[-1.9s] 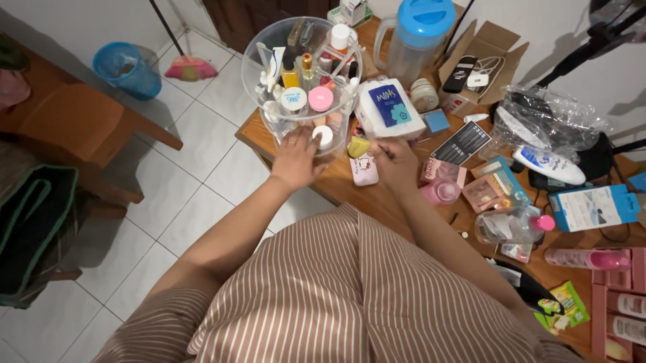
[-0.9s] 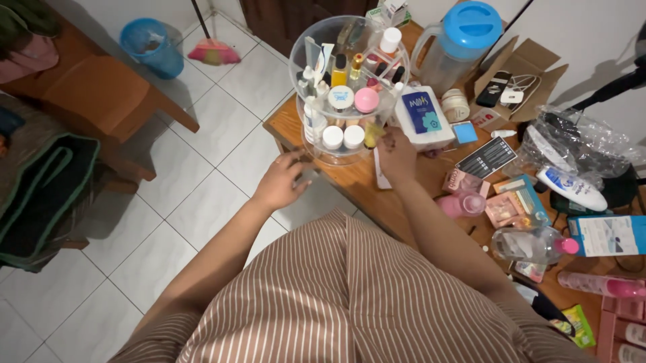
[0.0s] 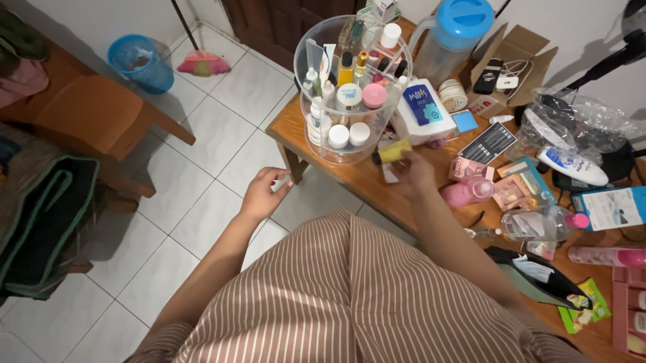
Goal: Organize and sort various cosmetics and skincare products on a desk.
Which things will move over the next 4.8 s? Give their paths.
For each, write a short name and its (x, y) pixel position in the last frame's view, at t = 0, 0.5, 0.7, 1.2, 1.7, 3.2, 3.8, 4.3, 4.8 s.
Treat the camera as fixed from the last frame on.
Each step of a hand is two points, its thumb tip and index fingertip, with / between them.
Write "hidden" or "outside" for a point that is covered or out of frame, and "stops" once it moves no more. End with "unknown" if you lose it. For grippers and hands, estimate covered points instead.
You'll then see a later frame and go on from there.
yellow tube with black cap: (392, 152) (399, 147) (403, 160) (402, 173) (387, 151) (372, 139) stops
left hand: (291, 185)/(289, 173) (327, 154)/(309, 140) (320, 143)/(314, 141) (305, 131)/(301, 132) (322, 163)/(307, 159) (321, 182)/(310, 178) (332, 178)/(322, 173) (353, 176)/(349, 171) (350, 199)/(350, 197)
right hand: (406, 152)/(402, 153) (409, 138)/(406, 132) (412, 153)/(408, 149) (405, 168)/(402, 169) (389, 152)/(389, 144) (370, 125)/(374, 111) (377, 141)/(374, 139) (409, 191)/(404, 184) (416, 247)/(411, 236)

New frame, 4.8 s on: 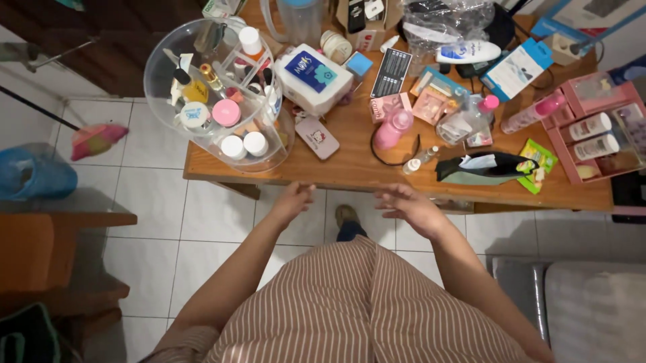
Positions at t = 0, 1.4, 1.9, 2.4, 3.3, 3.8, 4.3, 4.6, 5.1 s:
clear rotating cosmetics organizer: (222, 97) (222, 97) (222, 97) (235, 90) (242, 79) (244, 85) (242, 85) (241, 85) (229, 93)
small light blue box: (358, 66) (375, 49) (343, 77) (299, 135) (317, 145) (319, 141) (316, 137) (313, 139) (310, 123)
left hand: (312, 189)/(311, 186) (333, 112)/(334, 106) (320, 150)/(315, 150) (234, 164)/(216, 157) (207, 149)/(187, 137) (224, 144)/(209, 121) (217, 150)/(185, 134) (239, 158)/(217, 135) (196, 155)/(175, 138)
right hand: (387, 197)/(379, 189) (369, 49)/(379, 40) (349, 61)/(336, 65) (301, 119)/(290, 122) (324, 144)/(318, 141) (329, 135)/(327, 141) (325, 129)/(329, 138) (322, 130)/(322, 135) (319, 132)/(307, 121)

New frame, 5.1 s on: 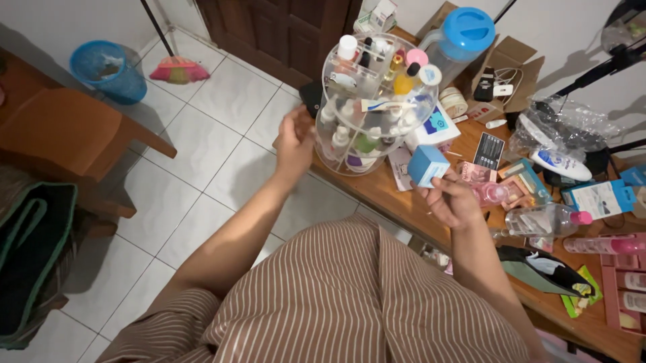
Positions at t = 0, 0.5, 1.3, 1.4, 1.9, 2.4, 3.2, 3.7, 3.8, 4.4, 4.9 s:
small light blue box: (428, 166) (429, 166) (433, 171) (438, 177) (451, 205) (428, 243) (444, 264) (376, 274) (377, 281) (426, 270) (422, 234)
left hand: (312, 135)/(305, 110) (320, 126)/(334, 95) (329, 150)/(342, 117) (327, 146)/(333, 109) (331, 168)/(328, 139) (356, 228)/(363, 198) (360, 224)/(366, 219) (304, 166)/(316, 144) (310, 160)/(319, 133) (330, 154)/(329, 130) (321, 108)/(325, 70)
right hand: (434, 179)/(424, 163) (441, 172)/(431, 162) (439, 185)/(435, 168) (441, 192)/(440, 178) (446, 222)/(442, 209) (426, 261)/(425, 244) (433, 277)/(445, 260) (365, 280)/(377, 270) (368, 286)/(378, 276) (418, 278)/(427, 266) (416, 242)/(421, 230)

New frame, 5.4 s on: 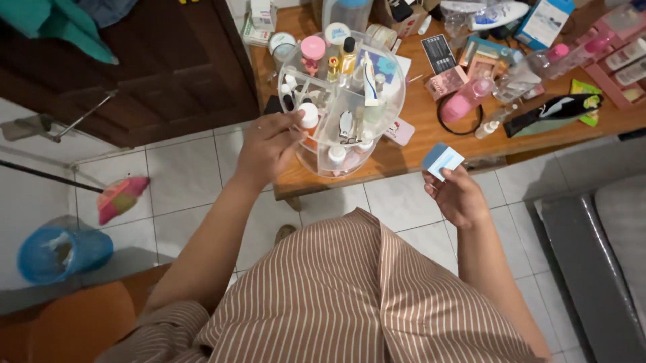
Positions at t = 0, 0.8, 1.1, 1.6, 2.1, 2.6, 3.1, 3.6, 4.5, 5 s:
clear rotating cosmetics organizer: (340, 104) (350, 104) (351, 107) (355, 103) (352, 101) (351, 101) (358, 102) (358, 102) (338, 98) (338, 98)
small light blue box: (442, 161) (453, 182) (446, 179) (453, 180) (457, 181) (462, 181) (469, 182) (474, 186) (461, 128) (352, 147)
slim white tube with blue print: (369, 81) (369, 81) (369, 81) (369, 81) (369, 81) (369, 81) (369, 81) (369, 81) (341, 119) (342, 124)
left hand: (299, 142)/(299, 137) (307, 151)/(303, 135) (324, 167)/(329, 140) (320, 155)/(306, 117) (313, 159)/(307, 122) (297, 144)/(283, 99) (309, 150)/(292, 107) (319, 157)/(305, 114) (331, 131)/(334, 109) (325, 129)/(331, 116)
right hand: (445, 171)/(438, 158) (458, 190)/(451, 175) (456, 188)/(448, 171) (463, 191)/(457, 175) (468, 189)/(461, 174) (473, 191)/(467, 174) (479, 193)/(476, 178) (483, 197)/(480, 183) (491, 139)/(457, 131) (349, 171)/(370, 140)

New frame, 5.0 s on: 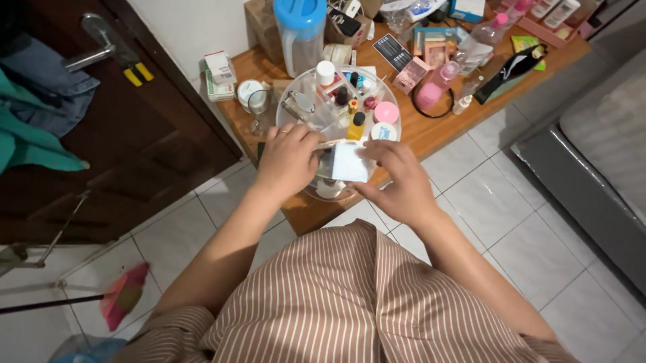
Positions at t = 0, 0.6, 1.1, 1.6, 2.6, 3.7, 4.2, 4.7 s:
clear rotating cosmetics organizer: (338, 129) (338, 129) (338, 129) (338, 129) (331, 132) (348, 120) stops
small light blue box: (348, 162) (341, 151) (335, 146) stops
slim white tube with blue print: (329, 144) (313, 146) (308, 141) (320, 131) stops
left hand: (318, 154)/(320, 141) (308, 157)/(302, 147) (308, 167)/(304, 150) (305, 163)/(297, 146) (335, 172)/(310, 141) (358, 180)/(341, 165) (366, 173)/(364, 169) (385, 194)/(403, 192)
right hand: (357, 186)/(367, 151) (355, 173)/(358, 158) (358, 179)/(354, 161) (395, 171)/(393, 153) (432, 238)/(432, 239) (436, 168)/(426, 162) (432, 174)/(424, 170) (438, 189)/(432, 185)

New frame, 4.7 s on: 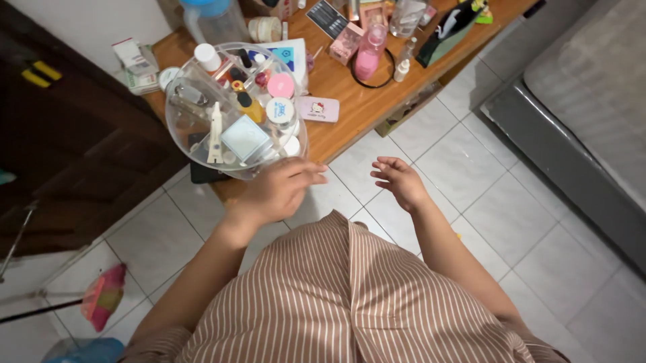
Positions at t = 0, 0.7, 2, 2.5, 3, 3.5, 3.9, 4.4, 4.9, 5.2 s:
clear rotating cosmetics organizer: (236, 113) (236, 113) (242, 122) (242, 121) (247, 123) (254, 122) (265, 122) stops
left hand: (303, 185)/(319, 181) (312, 192)/(318, 179) (255, 167)/(222, 136) (247, 165)/(213, 128) (254, 168)/(227, 134) (264, 167)/(216, 126) (258, 170)/(215, 142) (292, 188)/(275, 182) (304, 206)/(288, 201) (294, 208)/(283, 205)
right hand: (383, 164)/(379, 160) (399, 200)/(396, 199) (305, 100)/(291, 86) (305, 121)/(297, 101) (284, 153)/(290, 123) (314, 127)/(318, 99) (374, 113)/(374, 103) (422, 136)/(421, 129) (417, 140)/(414, 134) (414, 141)/(411, 134)

